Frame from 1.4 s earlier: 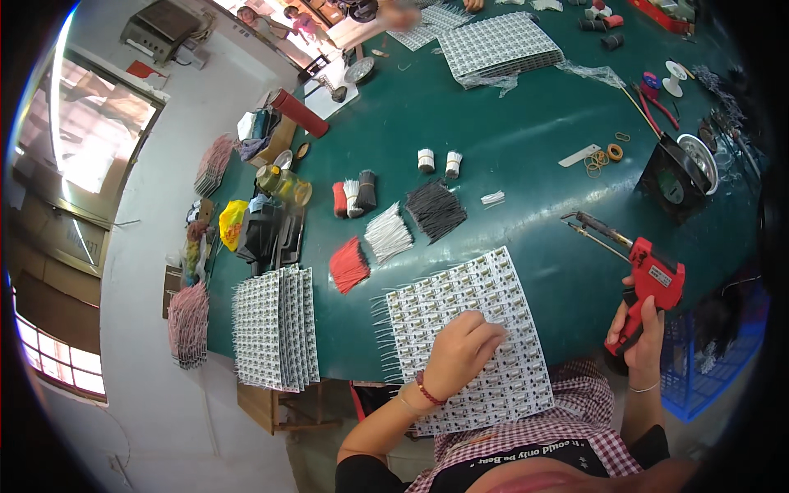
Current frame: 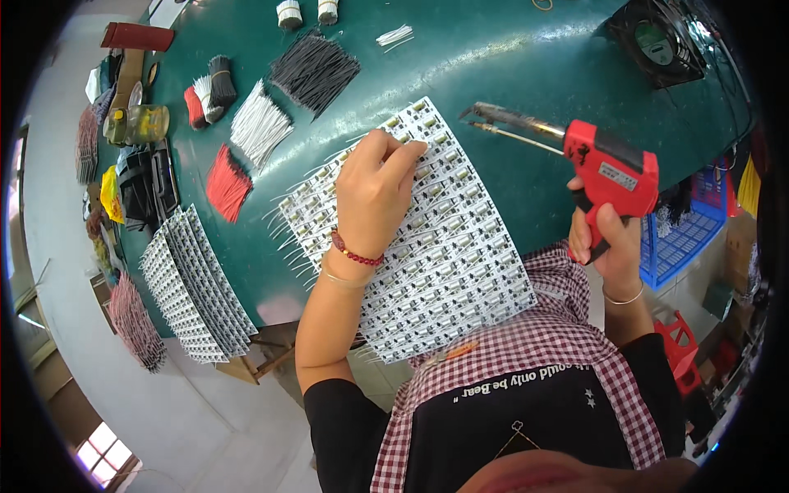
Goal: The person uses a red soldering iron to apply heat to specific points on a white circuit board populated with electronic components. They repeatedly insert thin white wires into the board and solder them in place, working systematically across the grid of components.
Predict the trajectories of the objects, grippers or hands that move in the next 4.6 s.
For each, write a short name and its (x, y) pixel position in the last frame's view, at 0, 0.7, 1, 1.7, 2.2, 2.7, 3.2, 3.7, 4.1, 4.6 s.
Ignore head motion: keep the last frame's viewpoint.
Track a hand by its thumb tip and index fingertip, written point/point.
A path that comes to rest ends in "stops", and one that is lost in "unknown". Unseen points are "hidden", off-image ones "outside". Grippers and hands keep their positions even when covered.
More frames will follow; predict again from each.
red soldering gun: (607, 170) (564, 192) (557, 195) (556, 200) (582, 186) (599, 144) (623, 97) stops
left hand: (410, 156)/(416, 147) (404, 149)/(413, 144) (404, 149)/(413, 144) (405, 150)/(413, 143) (411, 156)/(417, 149) (404, 149)/(412, 145) (377, 125)/(380, 118) (387, 129)/(385, 125) (386, 128)/(383, 125) (397, 131)/(392, 131)
right hand: (606, 200)/(573, 178) (551, 221)/(540, 204) (539, 229)/(537, 209) (537, 235)/(537, 211) (557, 219)/(547, 197) (586, 174)/(566, 159) (632, 118)/(595, 110) stops

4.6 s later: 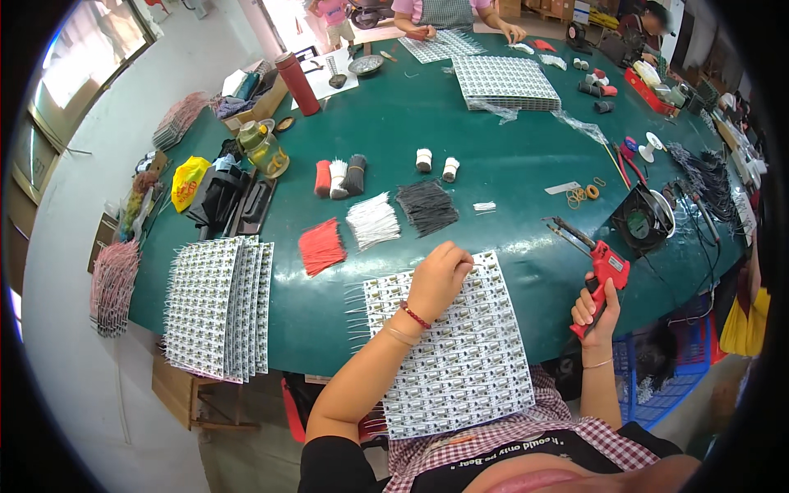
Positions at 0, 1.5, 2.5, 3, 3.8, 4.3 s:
red soldering gun: (608, 266) (609, 270) (579, 297) (563, 305) (558, 312) (570, 305)
thin white wire: (472, 264) (470, 268) (483, 276) (481, 272) (479, 273) hidden
left hand: (469, 264)/(466, 263) (469, 269)/(468, 268) (476, 279)/(480, 274) (470, 279)/(474, 275) stops
right hand: (612, 277)/(590, 275) (612, 281)/(589, 277) (569, 313)/(559, 306) (547, 328)/(548, 320) (541, 334)/(546, 323) (550, 327)/(551, 317)

